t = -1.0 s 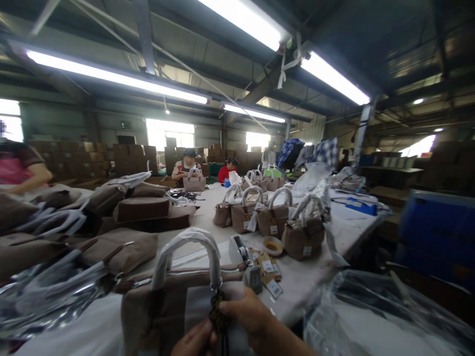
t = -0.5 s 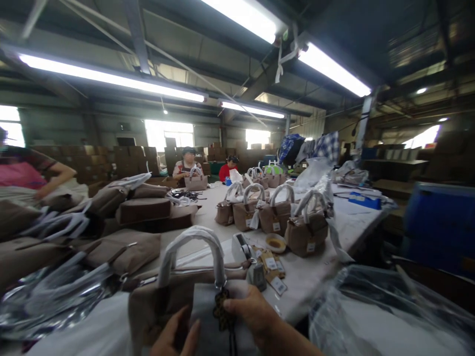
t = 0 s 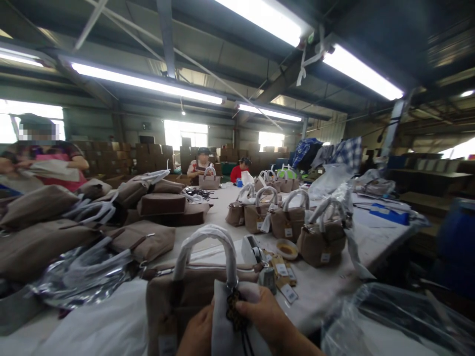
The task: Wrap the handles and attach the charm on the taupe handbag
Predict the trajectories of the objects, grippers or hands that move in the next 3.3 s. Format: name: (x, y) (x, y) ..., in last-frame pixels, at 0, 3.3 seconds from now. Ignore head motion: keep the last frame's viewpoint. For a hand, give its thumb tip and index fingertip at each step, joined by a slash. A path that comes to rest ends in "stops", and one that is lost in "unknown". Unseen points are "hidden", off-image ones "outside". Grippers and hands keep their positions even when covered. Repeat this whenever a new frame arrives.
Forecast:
right hand: (234, 309)/(226, 298) (246, 303)/(243, 315)

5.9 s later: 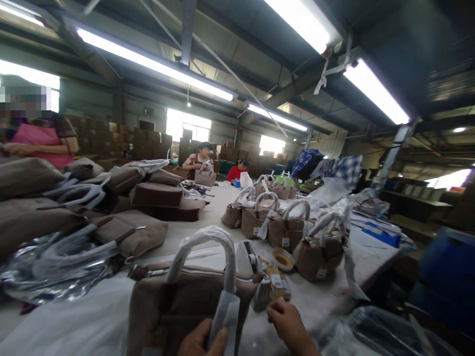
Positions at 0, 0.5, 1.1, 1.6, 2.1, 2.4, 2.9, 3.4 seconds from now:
white wrapping sheet: hidden (223, 322) (224, 320) (224, 312) (222, 318) (222, 317) (225, 324) (223, 323)
right hand: (269, 307)/(270, 315) (227, 321)/(225, 330) (224, 307)/(231, 319) (223, 308)/(230, 318) (234, 313)/(230, 320) (234, 314)/(234, 319) (228, 310)/(237, 327) (231, 306)/(238, 327)

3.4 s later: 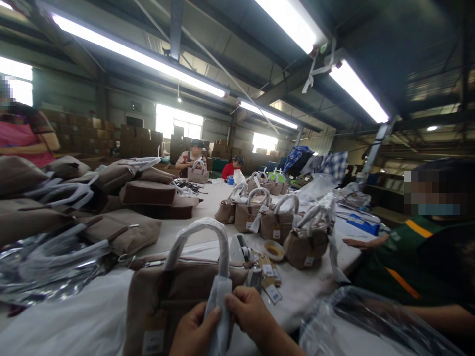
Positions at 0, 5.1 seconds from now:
taupe handbag with wrapped handles: (184, 303) (189, 292)
left hand: (220, 306)/(221, 309) (204, 343)/(211, 344)
right hand: (225, 293)/(232, 313) (203, 341)/(201, 355)

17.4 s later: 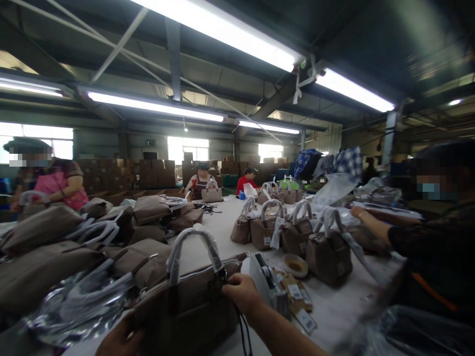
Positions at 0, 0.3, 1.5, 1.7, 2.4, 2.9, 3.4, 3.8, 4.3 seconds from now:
flower charm with dark cords: hidden hidden (229, 300) (230, 305) (227, 314) (225, 318) (229, 319) (232, 323) (231, 331)

